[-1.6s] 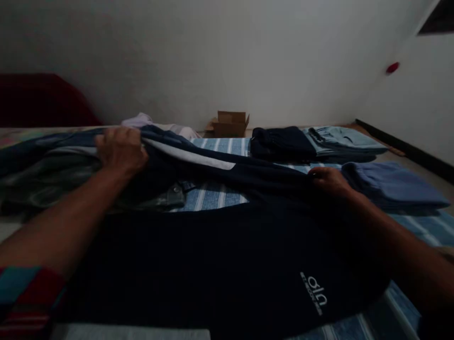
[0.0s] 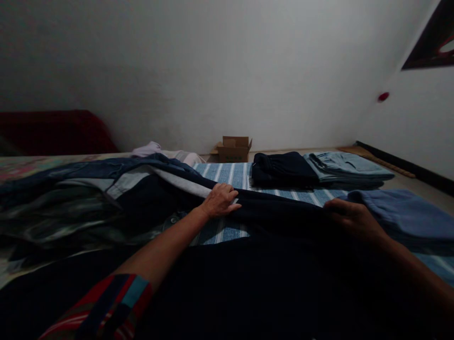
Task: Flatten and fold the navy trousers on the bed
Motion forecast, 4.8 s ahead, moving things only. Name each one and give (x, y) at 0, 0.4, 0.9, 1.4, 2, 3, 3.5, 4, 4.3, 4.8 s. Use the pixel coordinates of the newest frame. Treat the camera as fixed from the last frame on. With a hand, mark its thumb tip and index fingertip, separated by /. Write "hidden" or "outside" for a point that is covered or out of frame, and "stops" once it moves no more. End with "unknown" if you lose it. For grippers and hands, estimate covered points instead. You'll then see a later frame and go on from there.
navy trousers with grey panels: (227, 264) (228, 265) (230, 264) (232, 259) (245, 251) (224, 260) (214, 292) (204, 330) (214, 333) (210, 338)
left hand: (239, 206)/(236, 198) (237, 214)/(234, 206) (234, 209)/(231, 211) (228, 189)/(226, 192) (231, 167)/(233, 167) unknown
right hand: (327, 214)/(324, 212) (327, 216)/(323, 215) (327, 217)/(323, 215) (331, 210)/(327, 209) (327, 195)/(328, 197) (378, 245)/(367, 243) (404, 295)/(393, 299) outside outside outside

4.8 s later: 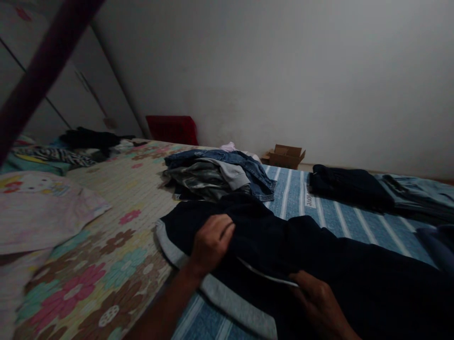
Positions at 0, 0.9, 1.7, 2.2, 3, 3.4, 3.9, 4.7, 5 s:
left hand: (231, 229)/(233, 227) (217, 218)/(216, 215) (176, 219)/(168, 227) (173, 230)/(167, 228) (179, 217)/(175, 215) (175, 222)/(180, 212) (186, 212)/(184, 210) (186, 212)/(184, 208) (183, 222)/(183, 222)
right hand: (291, 286)/(287, 290) (293, 282)/(288, 289) (297, 305)/(285, 304) (298, 299)/(288, 298) (298, 307)/(290, 312) (298, 309)/(286, 310) (293, 315)/(276, 306) (290, 311)/(275, 309) (289, 311)/(276, 311)

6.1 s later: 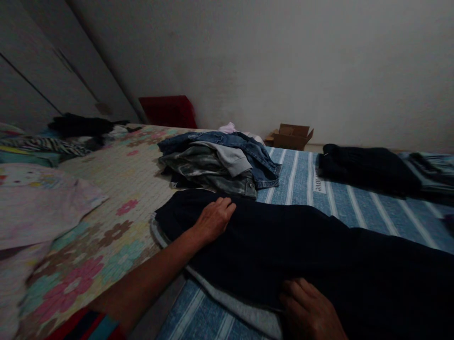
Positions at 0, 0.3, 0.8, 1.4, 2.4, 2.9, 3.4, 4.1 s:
navy trousers with grey panels: (291, 253) (290, 255) (291, 257) (294, 260) (286, 271) (286, 268) (286, 268) (279, 263)
left hand: (227, 215)/(234, 211) (228, 205)/(233, 204) (229, 197)/(231, 198) (223, 206)/(232, 197) (189, 267)/(193, 258) (204, 264)/(210, 263) unknown
right hand: (293, 301)/(278, 302) (293, 302)/(278, 301) (295, 306)/(277, 302) (294, 311)/(279, 305) (251, 287)/(240, 288) (253, 281)/(245, 286) (228, 271)/(222, 277) (226, 269)/(224, 280)

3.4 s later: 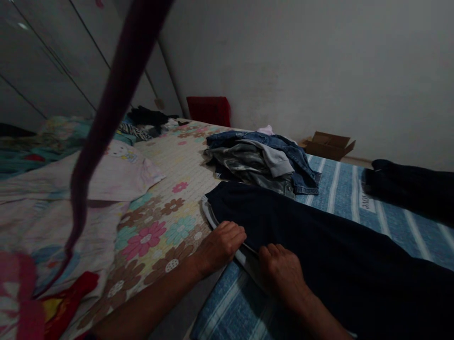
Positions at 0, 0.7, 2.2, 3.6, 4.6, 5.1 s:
navy trousers with grey panels: (330, 269) (325, 262) (326, 259) (322, 262) (342, 271) (343, 275)
right hand: (267, 257)/(262, 261) (267, 255)/(264, 263) (265, 257)/(262, 266) (248, 261)/(241, 263) (317, 277)/(311, 267) (342, 323)/(336, 324)

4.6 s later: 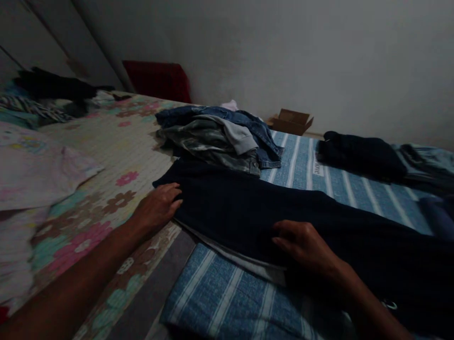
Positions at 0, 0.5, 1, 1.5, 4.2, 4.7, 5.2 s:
navy trousers with grey panels: (294, 231) (296, 234) (298, 238) (300, 238) (280, 212) (283, 213) (290, 212)
left hand: (182, 200)/(183, 195) (226, 230)/(228, 225) (222, 236)/(224, 222) (222, 239)/(223, 218) unknown
right hand: (275, 242)/(270, 235) (294, 271)/(290, 273) (299, 284)/(294, 294) (303, 290)/(294, 296) outside (430, 288)/(425, 289) (452, 292)/(449, 303)

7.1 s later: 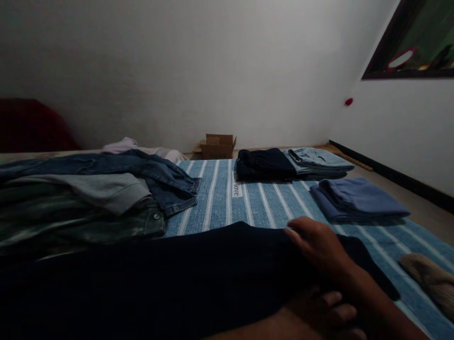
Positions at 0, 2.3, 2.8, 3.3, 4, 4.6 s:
navy trousers with grey panels: (192, 288) (200, 276) (199, 276) (203, 268) (211, 260) (211, 256)
right hand: (290, 230)/(287, 228) (242, 232)/(243, 224) (242, 226)/(236, 220) (253, 218)/(252, 209) (293, 221)/(296, 219) (302, 237)/(300, 231)

